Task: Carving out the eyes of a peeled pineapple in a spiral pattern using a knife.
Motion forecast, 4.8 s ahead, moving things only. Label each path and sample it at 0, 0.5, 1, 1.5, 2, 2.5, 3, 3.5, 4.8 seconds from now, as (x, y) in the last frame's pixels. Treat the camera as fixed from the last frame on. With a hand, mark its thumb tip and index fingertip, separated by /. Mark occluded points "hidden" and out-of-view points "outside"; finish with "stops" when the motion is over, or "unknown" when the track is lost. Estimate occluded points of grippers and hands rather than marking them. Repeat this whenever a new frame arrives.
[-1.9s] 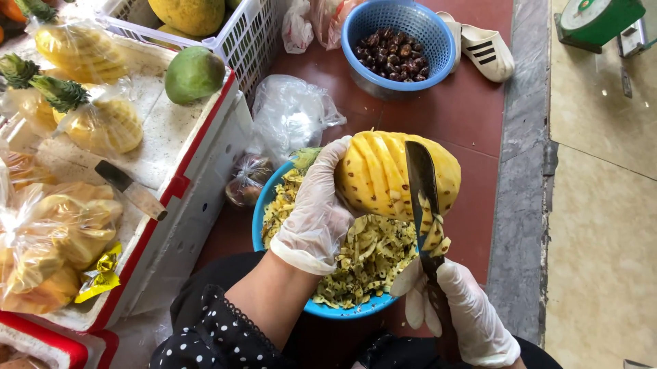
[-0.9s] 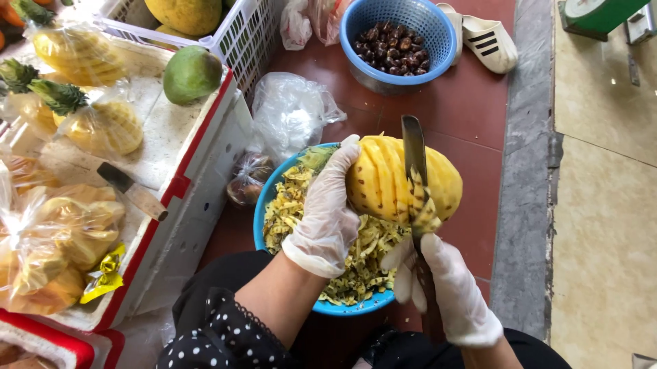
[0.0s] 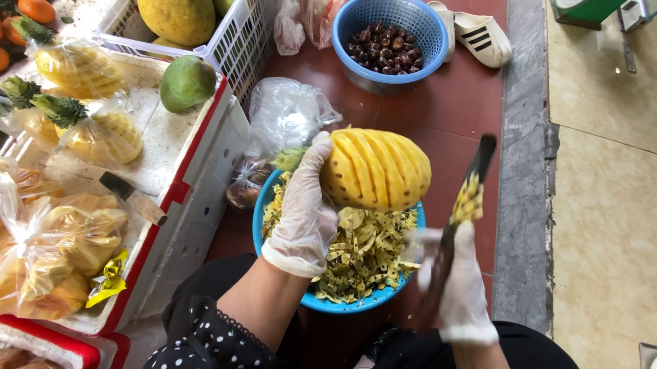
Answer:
peeled pineapple with green stem: (374, 170) (418, 209) (379, 198) (363, 192) (370, 194) (369, 193) (349, 184) (358, 174) (374, 183)
large dark-bladed knife with wooden handle: (456, 225) (438, 208) (450, 211) (426, 227) (424, 233) (453, 257) (517, 237) (376, 229) (376, 230)
left hand: (326, 142)/(328, 133) (407, 204)/(374, 165) (364, 168)/(342, 152) (344, 158)/(319, 152) (350, 157)/(321, 153) (340, 153)/(308, 149) (303, 160)/(293, 137) (334, 161)/(313, 144) (361, 182)/(343, 152)
right hand: (471, 228)/(407, 238) (448, 195)/(417, 214) (450, 204)/(421, 227) (425, 244)/(431, 258) (424, 239)/(434, 242) (457, 274)/(466, 276) (510, 251)/(467, 264) (378, 255)/(368, 277) (376, 258)/(372, 281)

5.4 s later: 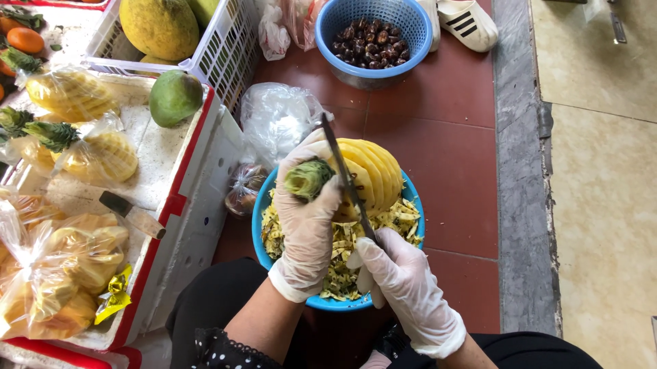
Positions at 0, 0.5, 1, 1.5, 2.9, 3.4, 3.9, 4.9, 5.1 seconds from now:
peeled pineapple with green stem: (351, 179) (346, 179) (347, 178) (355, 183) (351, 170) (347, 167) (349, 164) (343, 168) (342, 167)
large dark-bladed knife with wooden handle: (361, 213) (383, 227) (379, 223) (380, 218) (359, 230) (357, 222) (351, 214) (368, 223) (366, 222)
left hand: (343, 177)/(321, 146) (326, 164)/(317, 143) (326, 162)/(318, 141) (339, 172)/(330, 149) (295, 150)/(296, 143) (290, 146)/(293, 143) (291, 156)/(294, 140) (287, 150)/(290, 139) (285, 148)/(288, 139)
right hand: (363, 239)/(354, 267) (401, 233)/(360, 287) (397, 230)/(359, 287) (397, 223)/(358, 277) (358, 258)/(362, 277) (355, 250)/(361, 273) (347, 241)/(355, 264) (382, 232)/(347, 282) (378, 231)/(347, 282)

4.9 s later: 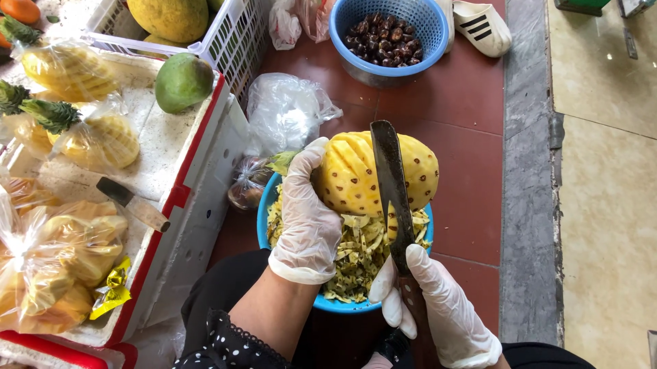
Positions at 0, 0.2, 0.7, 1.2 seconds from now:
right hand: (418, 246)/(374, 295) (414, 245)/(374, 294) (411, 234)/(372, 283) (409, 266)/(397, 291)

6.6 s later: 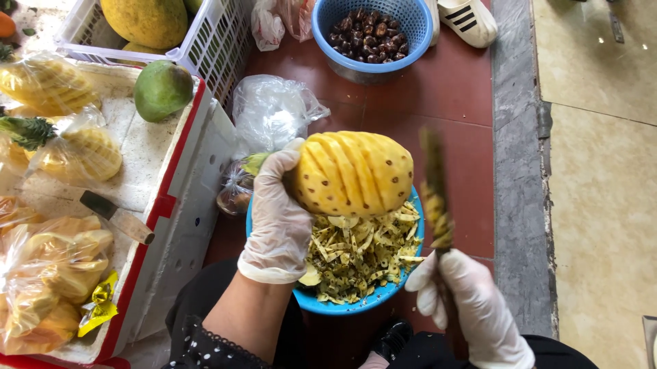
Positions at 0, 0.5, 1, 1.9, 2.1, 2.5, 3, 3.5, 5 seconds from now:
peeled pineapple with green stem: (351, 173) (350, 176) (353, 185) (354, 176) (362, 178) (350, 171) (354, 178) (364, 188) (351, 170)
large dark-bladed knife with wooden handle: (441, 238) (408, 237) (401, 238) (401, 234) (399, 219) (426, 233) (422, 237) (423, 214) (377, 247)
left hand: (287, 177)/(291, 160) (291, 158)/(297, 143) (295, 161)/(300, 147) (291, 161)/(297, 144) (298, 165)/(309, 138) (285, 159)/(288, 143) (290, 160)/(296, 141) (303, 164)/(310, 140) (295, 167)/(289, 142)
right hand: (444, 251)/(410, 284) (416, 273)/(409, 286) (400, 269)/(407, 279) (402, 265)/(394, 271) (399, 248)/(383, 266) (451, 248)/(397, 300) (447, 248)/(396, 302) (443, 224)/(394, 279) (384, 256)/(365, 279)

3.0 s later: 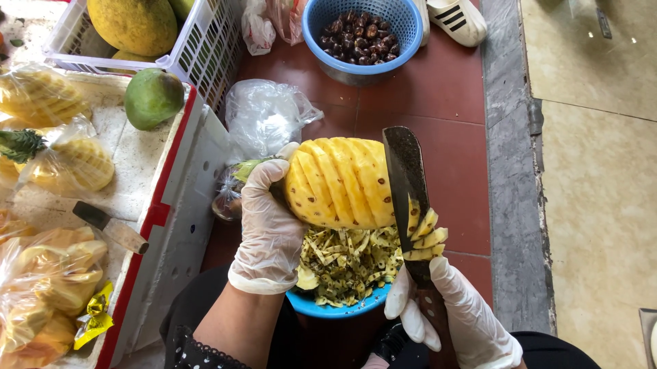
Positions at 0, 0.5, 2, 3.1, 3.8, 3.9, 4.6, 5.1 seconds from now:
peeled pineapple with green stem: (347, 182) (357, 193) (343, 176) (347, 179) (346, 185) (348, 186) (356, 194) (343, 184)
large dark-bladed knife with wooden handle: (416, 241) (417, 218) (372, 252) (406, 245) (433, 255) (435, 255) (430, 247) (443, 252)
left hand: (282, 167)/(288, 147) (295, 171)/(301, 146) (287, 175)/(280, 149) (280, 168)/(292, 144) (279, 166)/(291, 146) (280, 165)/(290, 146) (291, 170)/(300, 152) (281, 168)/(287, 152)
right hand: (441, 252)/(392, 307) (437, 228)/(390, 284) (379, 261)/(361, 284) (410, 278)/(401, 281) (466, 280)/(409, 326) (467, 281)/(410, 327) (461, 262)/(409, 323) (458, 279)/(410, 309)

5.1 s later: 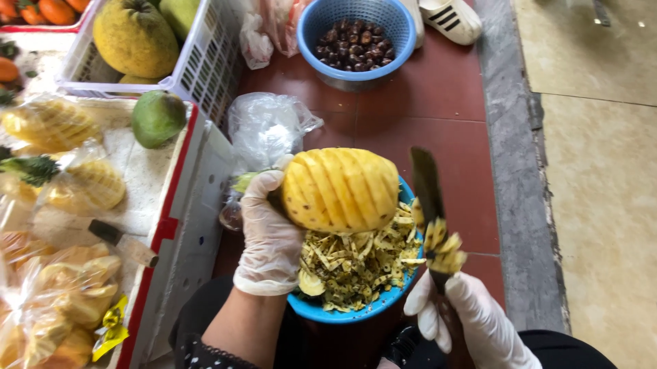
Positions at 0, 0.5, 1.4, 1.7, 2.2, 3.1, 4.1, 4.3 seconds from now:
peeled pineapple with green stem: (339, 190) (335, 182) (337, 184) (342, 184) (336, 191) (344, 193) (326, 178) (322, 177)
large dark-bladed knife with wooden handle: (439, 251) (355, 262) (350, 252) (344, 238) (364, 264) (359, 241) (376, 267) (369, 259)
left hand: (278, 177)/(283, 162) (276, 181)/(279, 165) (284, 182)/(283, 168) (290, 183)/(288, 171) (282, 181)/(274, 168) (280, 180)/(272, 170) (282, 169)/(272, 161) (277, 168)/(270, 161)
right hand: (454, 277)/(411, 309) (358, 296)/(366, 286) (349, 282)/(361, 283) (342, 269)/(354, 283) (364, 279)/(352, 305) (370, 255)/(350, 298) (385, 293)/(369, 327) (379, 282)/(369, 324)

